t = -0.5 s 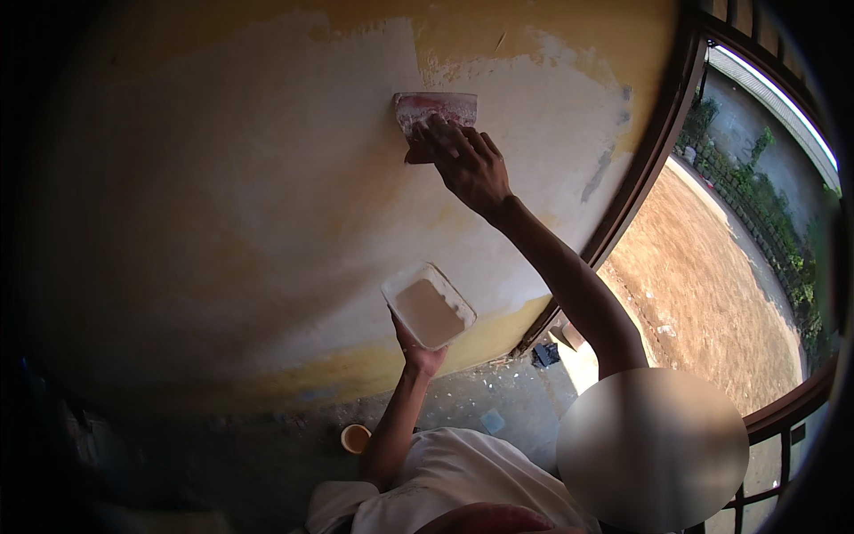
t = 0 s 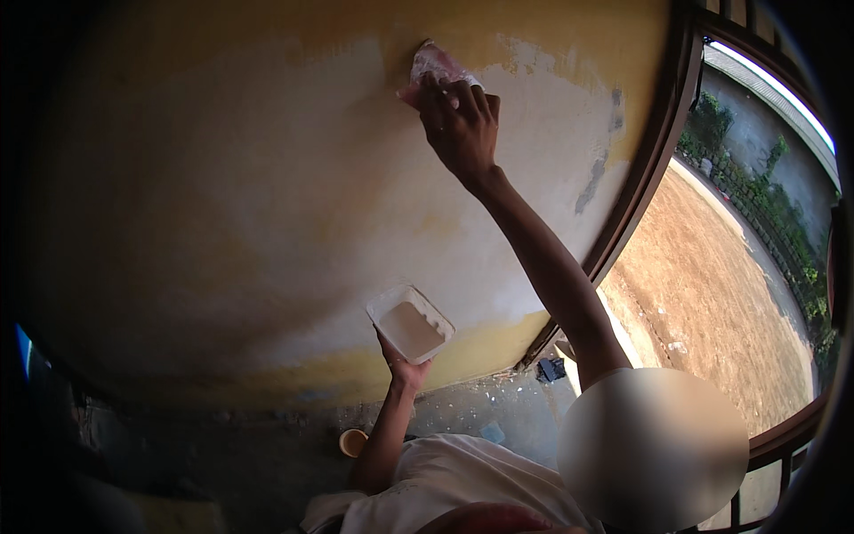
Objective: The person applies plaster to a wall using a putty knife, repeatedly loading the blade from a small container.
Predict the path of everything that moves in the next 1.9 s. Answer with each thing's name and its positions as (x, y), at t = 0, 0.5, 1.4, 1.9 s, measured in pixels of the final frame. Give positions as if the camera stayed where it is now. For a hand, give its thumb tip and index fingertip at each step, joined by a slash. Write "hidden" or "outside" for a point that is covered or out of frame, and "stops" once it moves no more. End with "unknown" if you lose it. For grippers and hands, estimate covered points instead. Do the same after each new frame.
reddish plaster-smeared putty blade: (434, 73) (436, 52) (489, 434) (447, 462)
white rectangular plaster container: (411, 324) (407, 332) (465, 447) (422, 471)
left hand: (382, 325)/(406, 310) (380, 335)/(401, 318) (442, 439)/(470, 425) (399, 463)/(422, 451)
right hand: (434, 109)/(432, 83) (443, 87)/(432, 68) (500, 434)/(496, 427) (454, 467)/(457, 460)

